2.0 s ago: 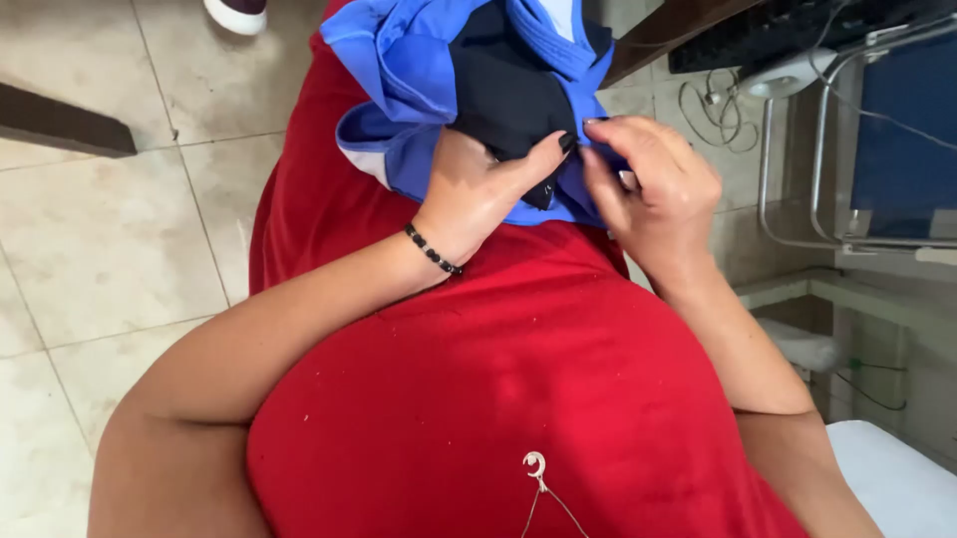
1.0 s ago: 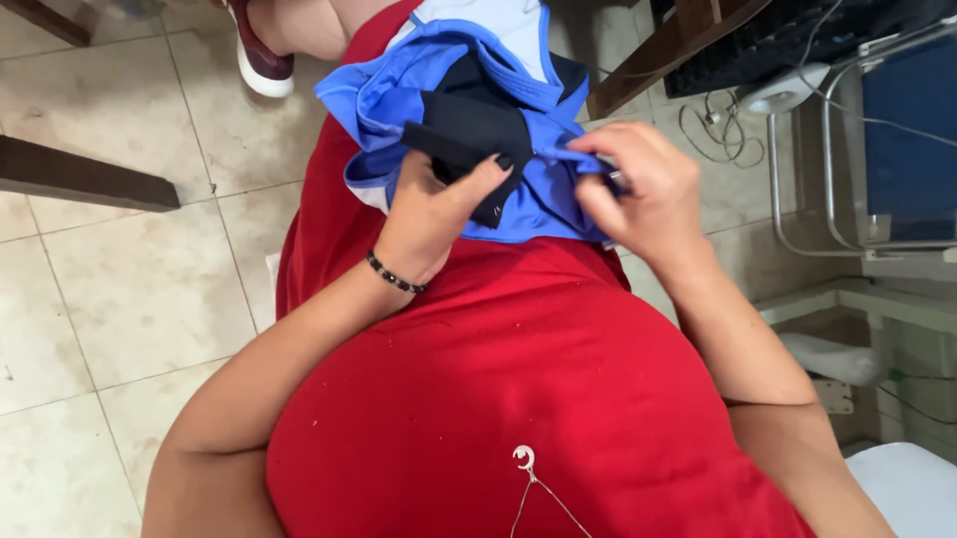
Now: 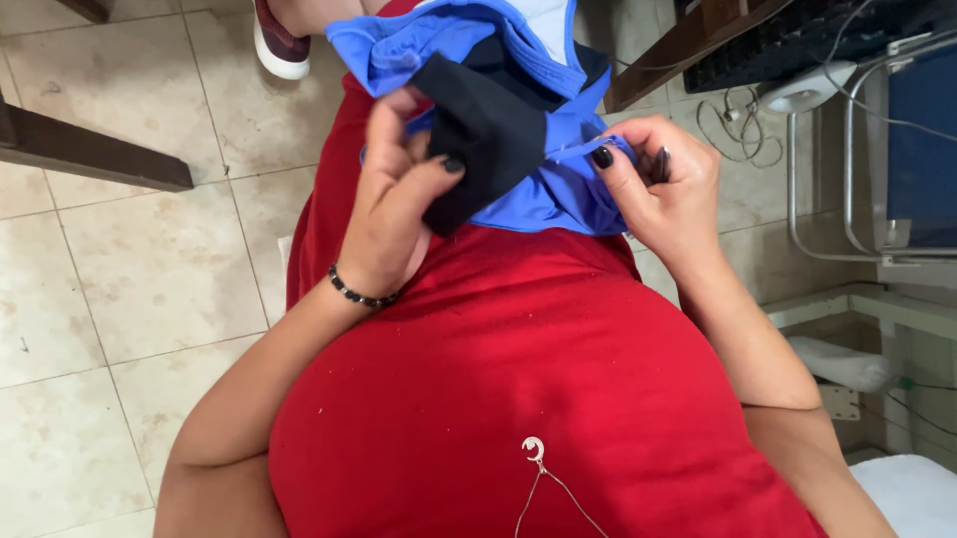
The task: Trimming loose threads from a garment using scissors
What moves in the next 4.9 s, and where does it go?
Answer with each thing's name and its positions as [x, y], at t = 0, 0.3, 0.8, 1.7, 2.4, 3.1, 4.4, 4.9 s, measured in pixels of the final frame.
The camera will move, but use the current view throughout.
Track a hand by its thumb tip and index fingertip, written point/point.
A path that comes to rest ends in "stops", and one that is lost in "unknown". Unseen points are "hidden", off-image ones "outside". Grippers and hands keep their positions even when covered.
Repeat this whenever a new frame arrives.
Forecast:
blue, black and white garment: [486, 117] [485, 120] [482, 135] [488, 160] [485, 153] [482, 161] [497, 113] [609, 81]
small metal scissors: [661, 163] [679, 177] [680, 191] [643, 228] [645, 222] [626, 226] [642, 229] [699, 197]
left hand: [454, 166]/[437, 89] [407, 173]/[420, 148] [528, 273]/[519, 274] [506, 244]/[509, 250] [493, 215]/[501, 224] [528, 360]/[531, 252] [516, 182]/[519, 163] [610, 101]/[606, 122]
right hand: [603, 144]/[606, 149] [624, 150]/[622, 153] [620, 163]/[616, 161] [562, 231]/[592, 204] [573, 227]/[572, 226] [568, 270]/[560, 282] [602, 219]/[601, 194] unknown

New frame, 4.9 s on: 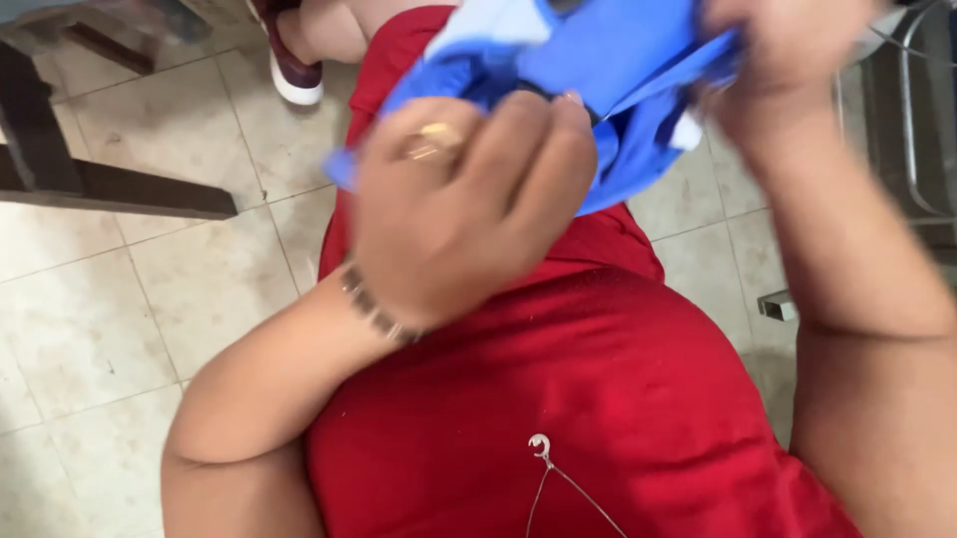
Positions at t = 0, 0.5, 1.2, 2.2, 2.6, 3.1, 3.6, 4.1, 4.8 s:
blue, black and white garment: [561, 82] [536, 118] [502, 135] [496, 143] [496, 142] [496, 143] [497, 145] [501, 142] [506, 130]
small metal scissors: [697, 181] [762, 137] [631, 191] [607, 192] [605, 191] [606, 194] [606, 195] [644, 209] [668, 179]
left hand: [562, 103]/[566, 122] [562, 150]/[563, 158] [553, 153]/[555, 188] [587, 176]/[573, 183] [581, 173]/[575, 184] [585, 178]/[567, 196] [573, 175]/[566, 198] [561, 170]/[565, 177] [564, 165]/[560, 167]

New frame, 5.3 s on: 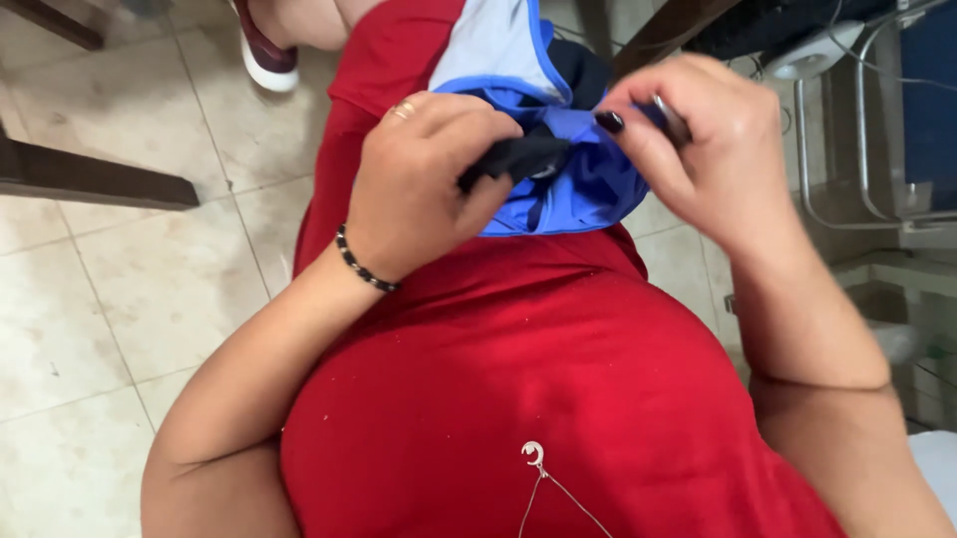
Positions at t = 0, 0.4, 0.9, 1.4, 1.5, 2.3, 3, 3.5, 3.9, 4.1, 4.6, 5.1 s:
blue, black and white garment: [535, 131] [516, 133] [488, 168] [484, 180] [476, 194] [540, 235] [436, 157] [468, 146] [505, 153] [555, 53] [489, 159] [494, 144]
small metal scissors: [668, 120] outside hidden hidden hidden hidden hidden hidden hidden hidden hidden hidden
left hand: [497, 166]/[517, 138] [448, 97]/[466, 130] [364, 115]/[360, 167] [445, 119]/[425, 174] [436, 106]/[423, 161] [500, 400]/[539, 350] [393, 207]/[418, 175] [406, 197]/[427, 150] [467, 91]/[465, 75] outside/[223, 23] [442, 147]/[441, 176] [489, 177]/[492, 183]
right hand: [615, 105]/[611, 112] [567, 79]/[567, 58] unknown

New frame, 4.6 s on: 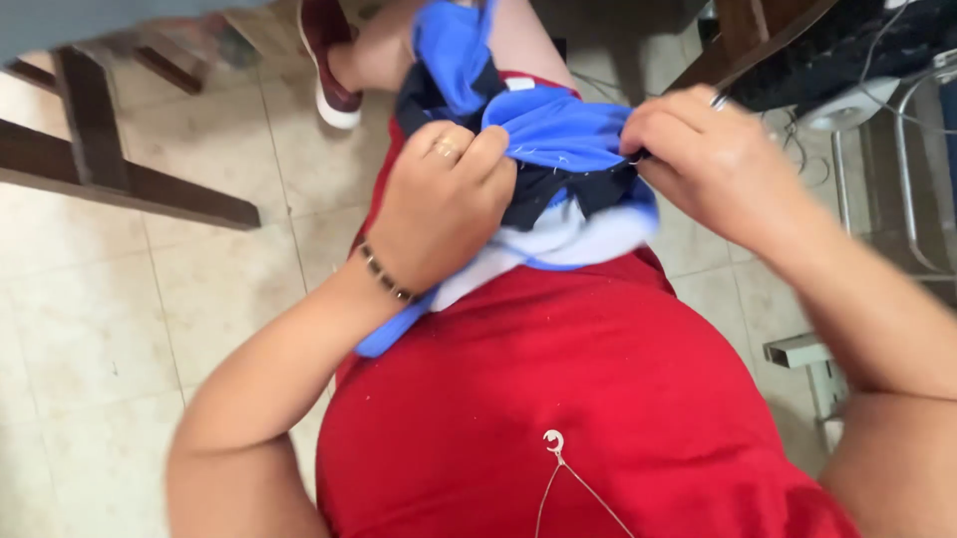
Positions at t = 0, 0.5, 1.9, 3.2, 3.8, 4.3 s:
blue, black and white garment: [531, 172] [535, 162] [525, 151] [520, 154] stops
left hand: [493, 157]/[490, 184] [530, 188]/[532, 193] [574, 191]/[583, 202] [572, 208]/[581, 201] [566, 206]/[568, 207] [542, 210]/[556, 218]
right hand: [627, 143]/[631, 145] [598, 179]/[592, 153] [599, 190]/[608, 193] [595, 213]/[598, 198] [594, 221]/[590, 204] [583, 232]/[587, 193]

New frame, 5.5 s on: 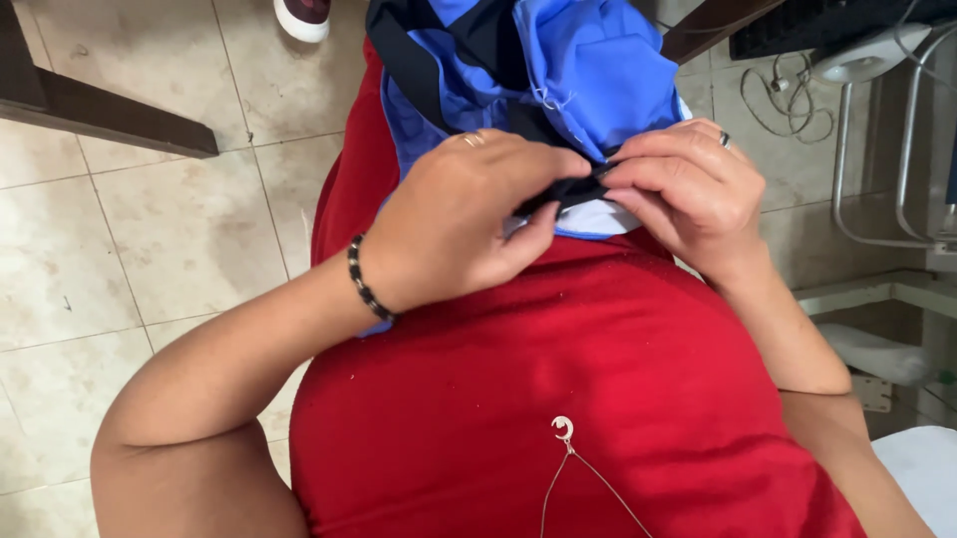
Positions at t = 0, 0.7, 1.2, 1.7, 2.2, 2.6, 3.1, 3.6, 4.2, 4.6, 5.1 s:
blue, black and white garment: [523, 108] [537, 160] [568, 150] [532, 134] [564, 199] [541, 164] [544, 145] [583, 123] [552, 118] [538, 120] [540, 129]
left hand: [550, 202]/[583, 170] [610, 78]/[594, 110] [538, 166]/[558, 150] [521, 204]/[527, 214] [587, 109]/[629, 79] [678, 22]/outside [559, 56]/[614, 41] [578, 76]/[589, 64] [470, 100]/[479, 115] [477, 100]/[493, 89] [535, 104]/[558, 85]
right hand: [608, 185]/[612, 173] [642, 173]/[641, 166] [619, 200]/[614, 192] [631, 199]/[629, 193] [677, 174]/[678, 172] [694, 73]/[731, 29] [702, 69]/[729, 15] [800, 127]/[853, 118] [646, 231]/[624, 229] [659, 182]/[652, 185] [704, 105]/[707, 104]

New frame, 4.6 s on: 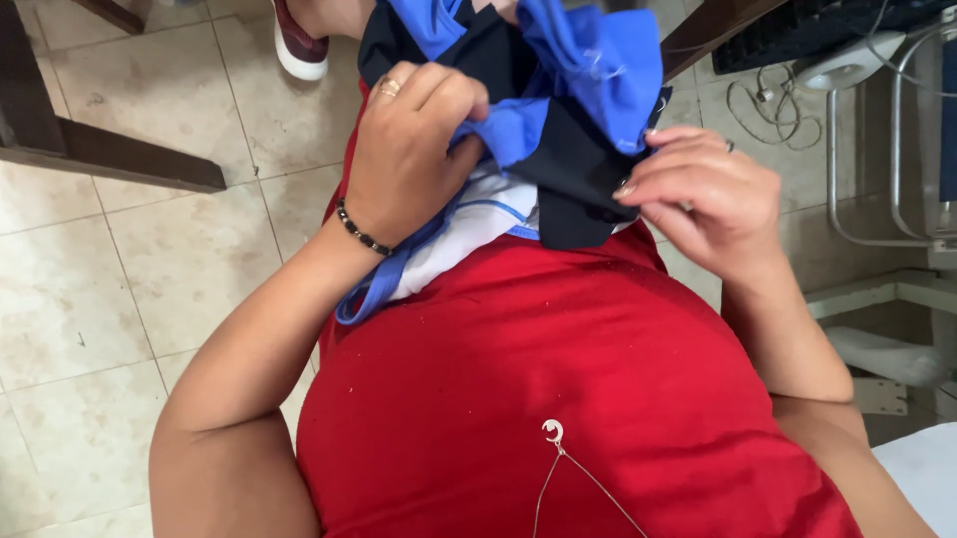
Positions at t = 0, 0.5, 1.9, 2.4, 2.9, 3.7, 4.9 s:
blue, black and white garment: [516, 142] [518, 151] [568, 133] [553, 149] [544, 157] [546, 159] [526, 123]
left hand: [460, 128]/[473, 117] [512, 128]/[531, 110] [552, 138]/[573, 153] [572, 117]/[572, 112] [579, 127]/[543, 135] [582, 126]/[536, 139] [539, 109]/[555, 69]
right hand: [632, 194]/[626, 196] [666, 121]/[670, 120] [705, 108]/[694, 110] [668, 55]/outside [607, 88]/[610, 87] [613, 88]/[610, 99] unknown

